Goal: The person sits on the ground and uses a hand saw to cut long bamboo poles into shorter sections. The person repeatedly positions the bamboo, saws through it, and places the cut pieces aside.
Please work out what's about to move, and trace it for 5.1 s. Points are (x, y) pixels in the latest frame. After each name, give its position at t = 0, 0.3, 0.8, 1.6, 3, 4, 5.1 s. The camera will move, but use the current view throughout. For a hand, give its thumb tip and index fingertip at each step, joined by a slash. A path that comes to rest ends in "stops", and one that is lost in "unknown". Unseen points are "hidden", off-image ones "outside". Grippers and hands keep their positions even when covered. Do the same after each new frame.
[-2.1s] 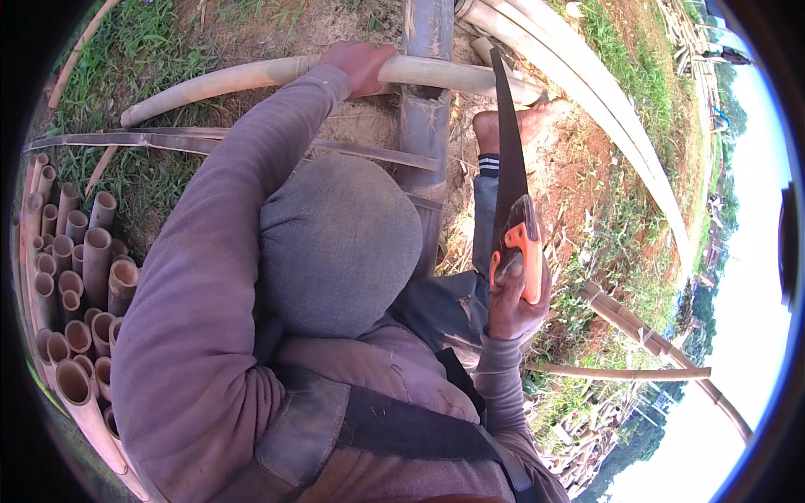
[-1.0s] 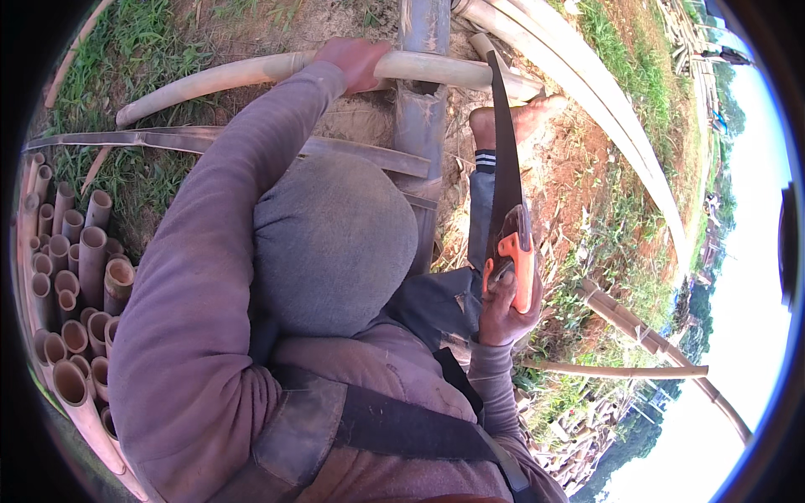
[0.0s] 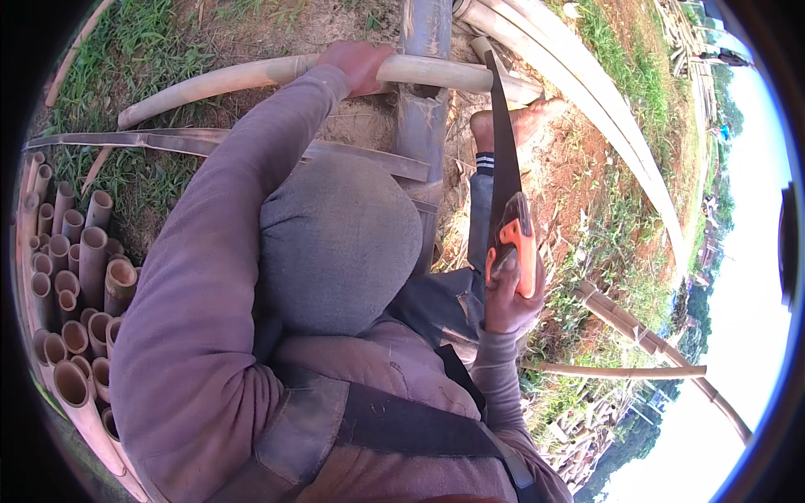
hand saw with orange handle: (508, 189) (512, 90) (512, 90) (509, 91) (506, 123) (508, 127) (514, 115)
long pale bamboo pole: (327, 68) (338, 62) (339, 61) (341, 60) (353, 59) (359, 59) (351, 60)
left hand: (376, 78)/(385, 55) (383, 80)/(391, 57) (385, 79)/(390, 56) (377, 77)/(388, 52) (386, 78)/(395, 52) (385, 75)/(396, 42) (386, 77)/(391, 55)
right hand: (518, 224)/(524, 215) (521, 136)/(525, 134) (519, 141)/(524, 137) (508, 139)/(517, 133) (503, 183)/(516, 176) (502, 183)/(515, 175) (512, 169)/(519, 166)

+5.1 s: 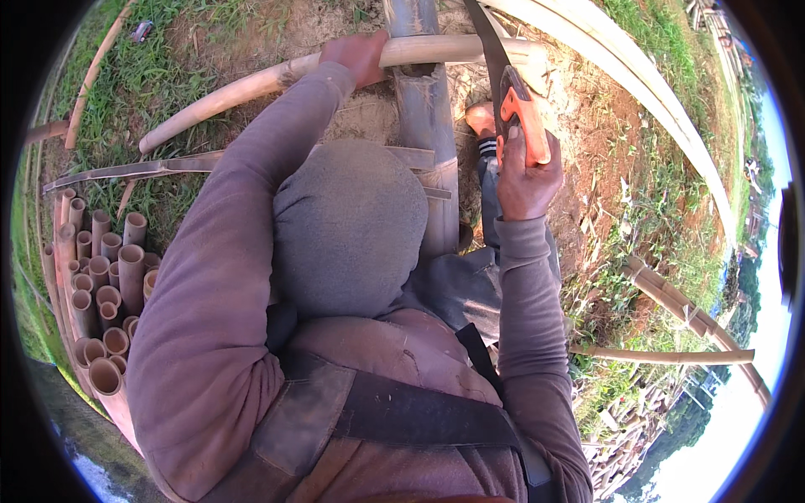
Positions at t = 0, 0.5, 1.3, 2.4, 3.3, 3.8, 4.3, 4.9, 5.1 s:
hand saw with orange handle: (507, 78) (501, 79) (505, 83) (504, 108) (530, 113) (577, 154) stops
long pale bamboo pole: (337, 60) (334, 59) (336, 61) (339, 59) (347, 59) (359, 57) (352, 63) (364, 40) (355, 34)
short bamboo offcut: hidden hidden hidden hidden (504, 72) (484, 76) (483, 77) (526, 159) (682, 430)
left hand: (376, 69)/(375, 46) (377, 71)/(375, 44) (381, 75)/(382, 48) (370, 74)/(376, 51) (370, 77)/(371, 57) (364, 78)/(366, 57) (358, 84)/(357, 63) (343, 58)/(355, 30) (347, 52)/(358, 22)
right hand: (514, 136)/(523, 132) (511, 138)/(519, 134) (510, 142)/(520, 138) (509, 174)/(516, 171) (532, 161)/(541, 160) (479, 104)/(504, 87) (490, 96)/(500, 73) (563, 183)/(548, 161) (661, 417)/(662, 403)

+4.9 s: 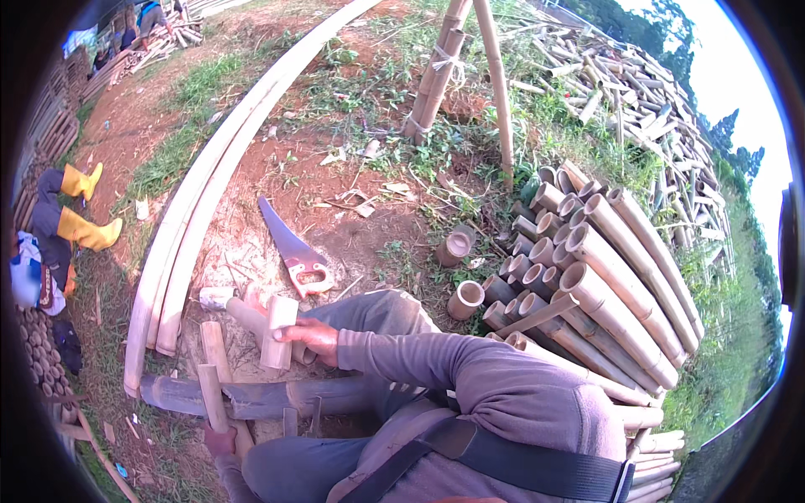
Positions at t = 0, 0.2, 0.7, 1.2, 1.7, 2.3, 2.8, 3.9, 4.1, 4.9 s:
long pale bamboo pole: (216, 415) (212, 421) (190, 401) (318, 299) (501, 269) (570, 342) hidden hidden hidden hidden
short bamboo offcut: (279, 331) (560, 64) hidden hidden hidden hidden hidden hidden hidden hidden
left hand: (230, 433)/(209, 419) (225, 429)/(203, 417) (207, 426)/(180, 409) (255, 369)/(218, 294) (457, 293)/(499, 247) (267, 358)/(262, 329) (271, 367)/(259, 344) (254, 373)/(236, 350) (254, 374)/(237, 354) (168, 418)/(155, 404)
right hand: (278, 326)/(274, 318) (551, 100)/(535, 98) (460, 210)/(464, 180) (369, 298)/(361, 255) (534, 297)/(536, 244) (609, 368)/(602, 344) (581, 353)/(586, 342) (360, 335)/(348, 310) (361, 335)/(350, 313) (328, 280)/(316, 265)

